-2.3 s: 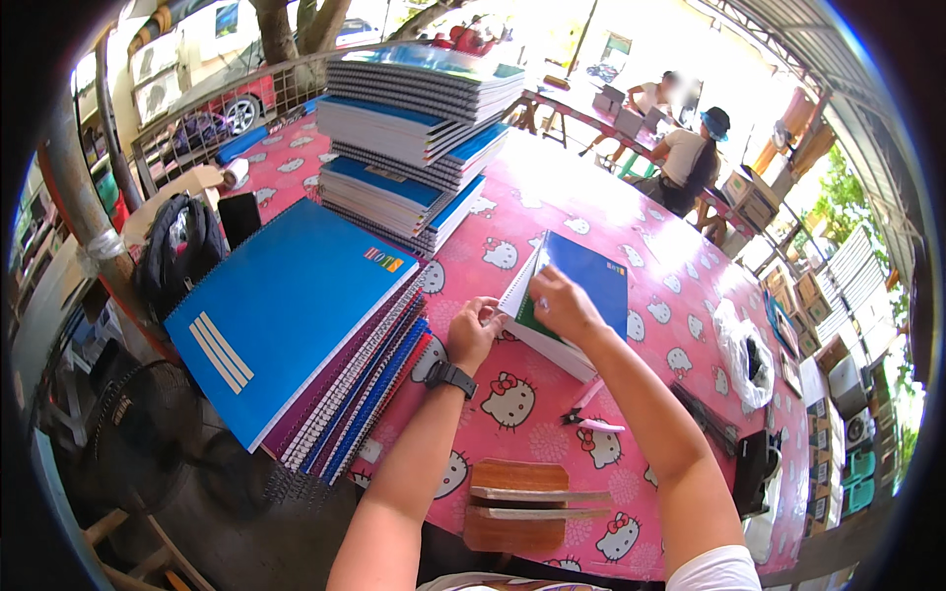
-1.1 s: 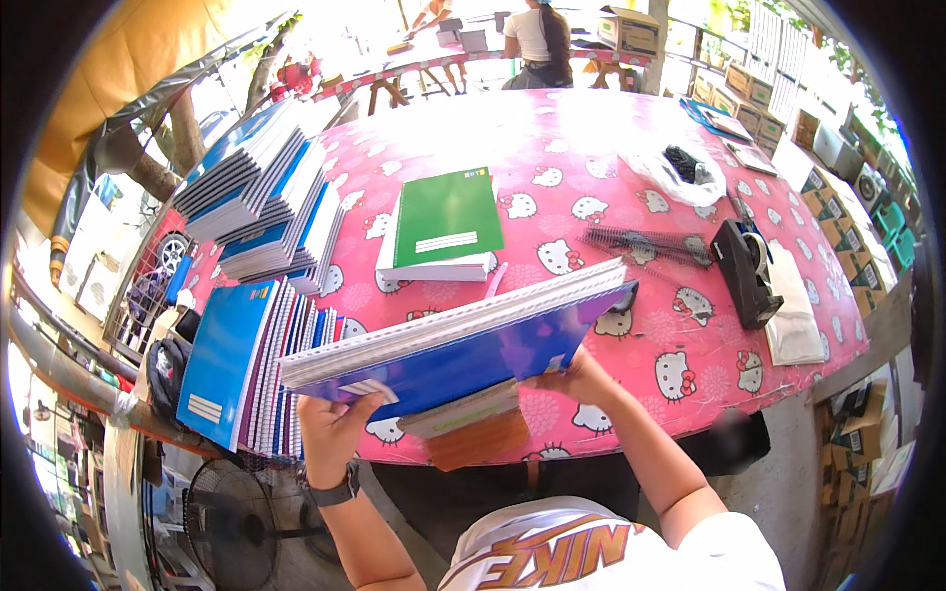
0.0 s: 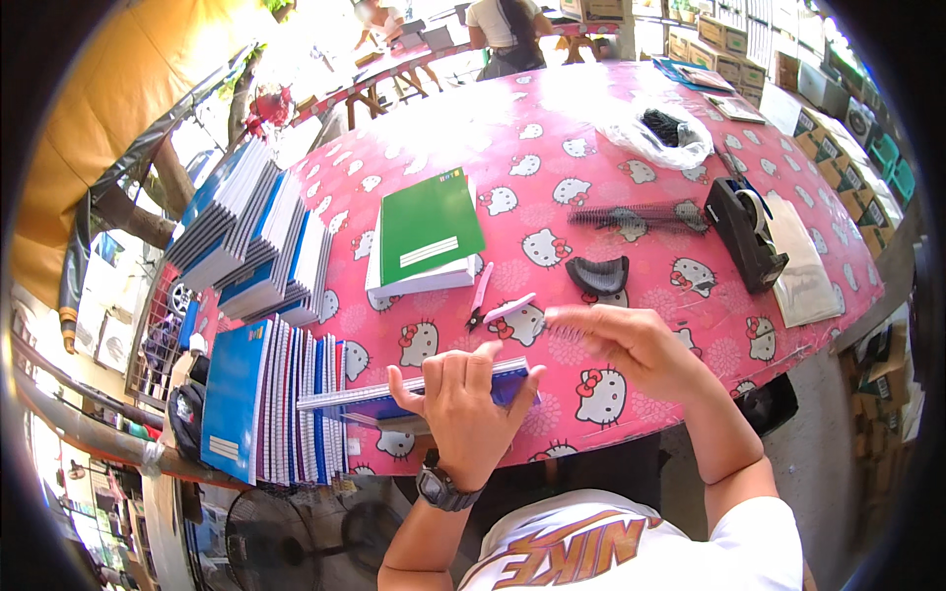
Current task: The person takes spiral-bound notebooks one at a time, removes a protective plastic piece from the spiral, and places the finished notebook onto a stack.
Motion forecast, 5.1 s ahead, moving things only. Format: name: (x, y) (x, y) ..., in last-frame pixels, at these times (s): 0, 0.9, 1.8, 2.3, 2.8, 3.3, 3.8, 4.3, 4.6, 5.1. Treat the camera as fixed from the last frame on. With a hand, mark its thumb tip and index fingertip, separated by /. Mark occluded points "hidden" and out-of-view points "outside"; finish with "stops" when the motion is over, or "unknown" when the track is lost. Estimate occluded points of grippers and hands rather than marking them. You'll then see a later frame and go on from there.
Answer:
dark blue notebook: (414, 399) (395, 411) (409, 399) (403, 402) (399, 401) (443, 397) (437, 403) (440, 404) (433, 403) (446, 399)
black curved rubber piece: (597, 275) (597, 275) (600, 338) (564, 351) (522, 353) (496, 336) (479, 336) (434, 361) (412, 369) (394, 344)
black spiral coil: (576, 337) (570, 391) (588, 375) (561, 412) (536, 415) (520, 406) (472, 416) (397, 438) (367, 439) (358, 428)
left hand: (540, 381)/(483, 342) (521, 406)/(511, 397) (530, 382)/(515, 380) (497, 395)/(460, 388) (495, 397)/(457, 385) (458, 394)/(419, 384) (442, 407)/(385, 371) (355, 412)/(337, 389) (352, 400)/(332, 380) (349, 394)/(325, 370)
right hand: (586, 349)/(559, 314) (563, 352)/(528, 315) (594, 386)/(589, 345) (642, 311)/(547, 356) (524, 370)/(512, 358) (487, 354)/(490, 327) (461, 359)/(462, 325) (418, 398)/(403, 379) (401, 387)/(396, 368) (379, 373)/(390, 348)

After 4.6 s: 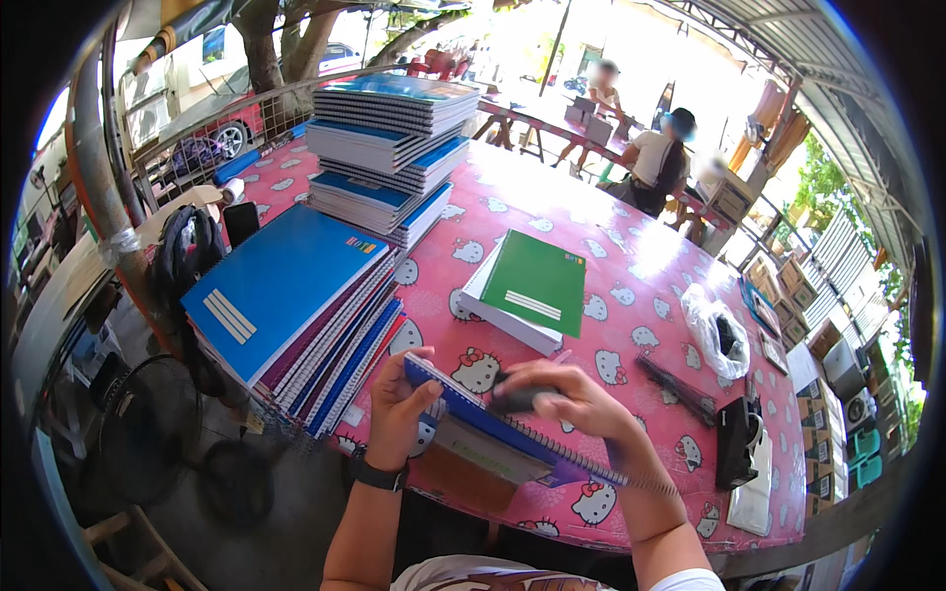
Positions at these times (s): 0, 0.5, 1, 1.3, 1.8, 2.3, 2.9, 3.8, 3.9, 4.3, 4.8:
dark blue notebook: (495, 433) (508, 437) (522, 438) (537, 449) (625, 483) (599, 475) (318, 184) (298, 283) stops
black curved rubber piece: (522, 397) (508, 364) (491, 352) (618, 368) (641, 410) stops
black spiral coil: (550, 445) (526, 427) (535, 426) (558, 436) (708, 463) (660, 474) (447, 244) (343, 315) stops
left hand: (441, 384)/(426, 351) (438, 376)/(420, 336) (446, 376)/(435, 341) (453, 378)/(453, 348) (655, 464)/(668, 441) (643, 459)/(635, 437) (189, 314)/(166, 276) (162, 336)/(142, 311) (190, 401)/(167, 358) (443, 386)/(430, 349) (474, 349)/(466, 315)
right hand: (533, 409)/(508, 387) (510, 384)/(500, 365) (526, 347)/(479, 342) (609, 379)/(624, 362) (657, 472)/(684, 441) (646, 462)/(659, 451) (541, 108)/(514, 88) (483, 313)/(483, 293) (486, 310)/(484, 295) (519, 281)/(511, 272) (571, 341)/(608, 272)

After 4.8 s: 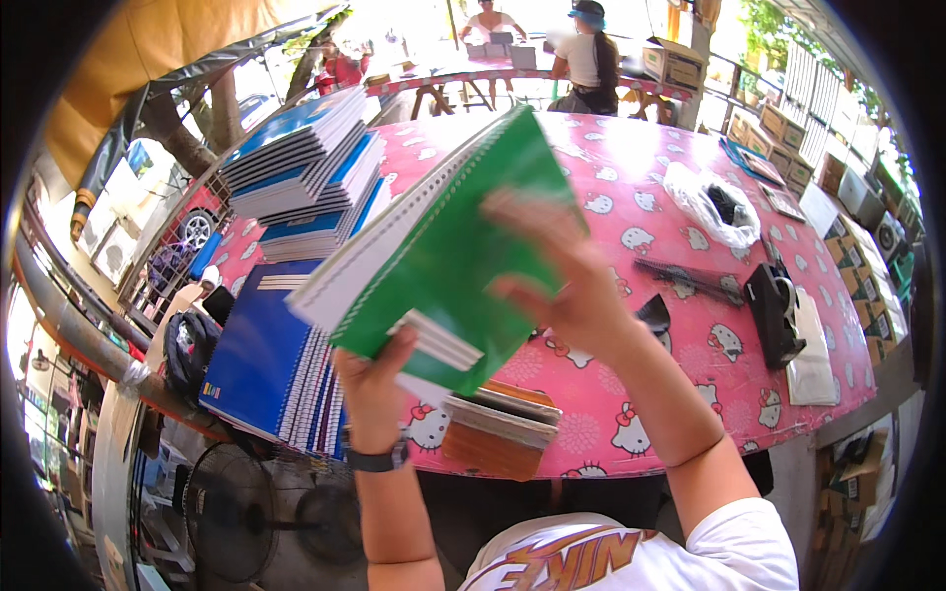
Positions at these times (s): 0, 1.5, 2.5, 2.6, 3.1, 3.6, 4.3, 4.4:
green notebook: (451, 259) (489, 400) (499, 387) stops
black spiral coil: hidden (680, 282) (651, 413) (647, 416) (657, 405) stops
left hand: (410, 339)/(392, 310) (351, 342)/(364, 320) (594, 435)/(599, 404) (575, 422)/(591, 417) (582, 425)/(589, 417) stops
right hand: (501, 290)/(496, 207) (659, 289)/(666, 275) (650, 425)/(636, 403) (645, 421)/(635, 403) (648, 407)/(643, 394) (639, 417)/(634, 407) stops

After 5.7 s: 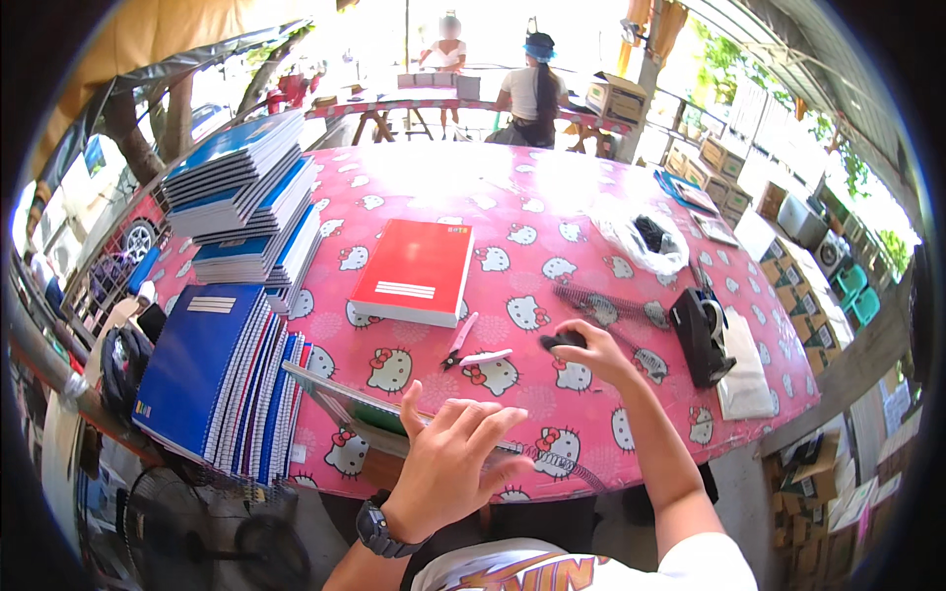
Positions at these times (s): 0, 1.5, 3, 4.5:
green notebook: (387, 417) (428, 430) (408, 418) (452, 436)
black curved rubber piece: (563, 341) (497, 394) (417, 390) (402, 359)
black spiral coil: (562, 462) (556, 441) (466, 422) (457, 427)
left hand: (518, 446)/(506, 442) (465, 440)/(434, 418) (330, 388)/(300, 361) (365, 398)/(339, 355)
right hand: (565, 355)/(560, 336) (516, 413)/(489, 395) (409, 392)/(393, 378) (404, 366)/(385, 346)

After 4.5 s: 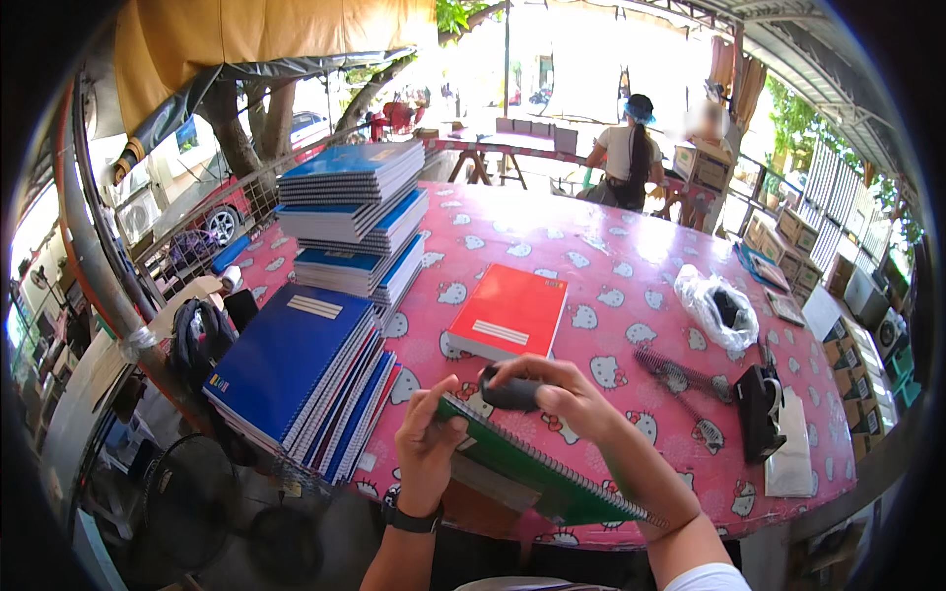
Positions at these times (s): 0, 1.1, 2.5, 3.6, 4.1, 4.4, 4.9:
green notebook: (532, 470) (495, 581) (275, 358) stops
black spiral coil: (547, 460) (615, 526) (313, 379) stops
left hand: (468, 420)/(453, 378) (581, 441)/(567, 424) (224, 396)/(189, 374) (390, 461)/(382, 445) (414, 451)/(412, 438) stops
right hand: (521, 397)/(499, 378) (576, 440)/(603, 413) (507, 353)/(511, 336) (504, 339)/(489, 323) (477, 335)/(468, 322) stops

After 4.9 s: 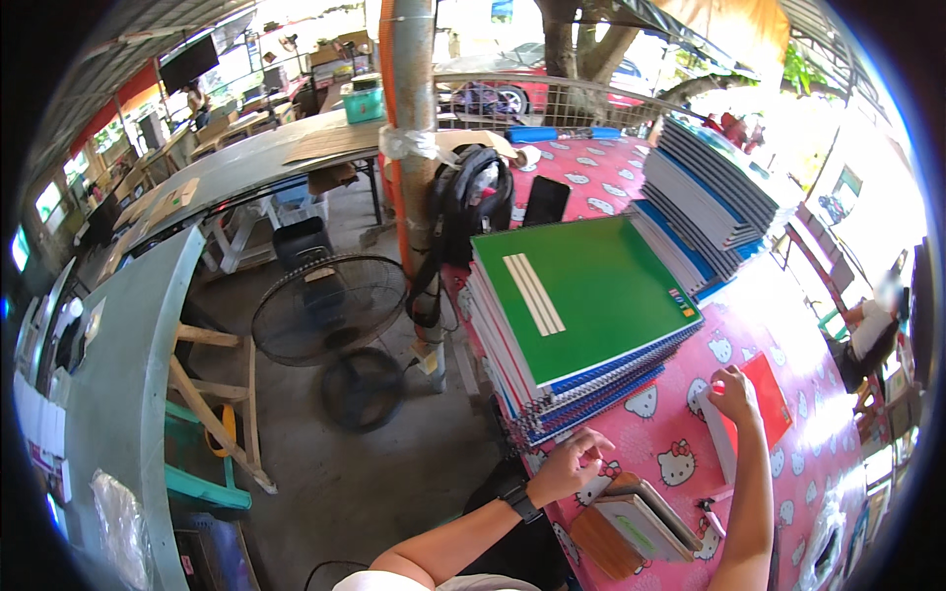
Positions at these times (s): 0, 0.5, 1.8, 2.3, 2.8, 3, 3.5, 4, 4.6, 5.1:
red notebook: (755, 403) (755, 403) (772, 502) (633, 571) (723, 451) (724, 465) (714, 444) (683, 448) (698, 456) (675, 484)
left hand: (595, 462)/(608, 448) (596, 462)/(608, 449) (734, 526)/(759, 485) (594, 529)/(609, 508) (679, 427)/(681, 384) (687, 433)/(687, 390) (663, 400)/(669, 364) (625, 390)/(634, 359) (630, 427)/(646, 384) (647, 445)/(661, 406)
right hand: (711, 395)/(715, 383) (712, 395)/(720, 382) (763, 552)/(800, 527) outside/(704, 590) (740, 544)/(742, 546) (739, 553)/(740, 555) (733, 554)/(726, 560) (749, 563)/(728, 558) (713, 560)/(726, 552) (688, 567)/(699, 561)

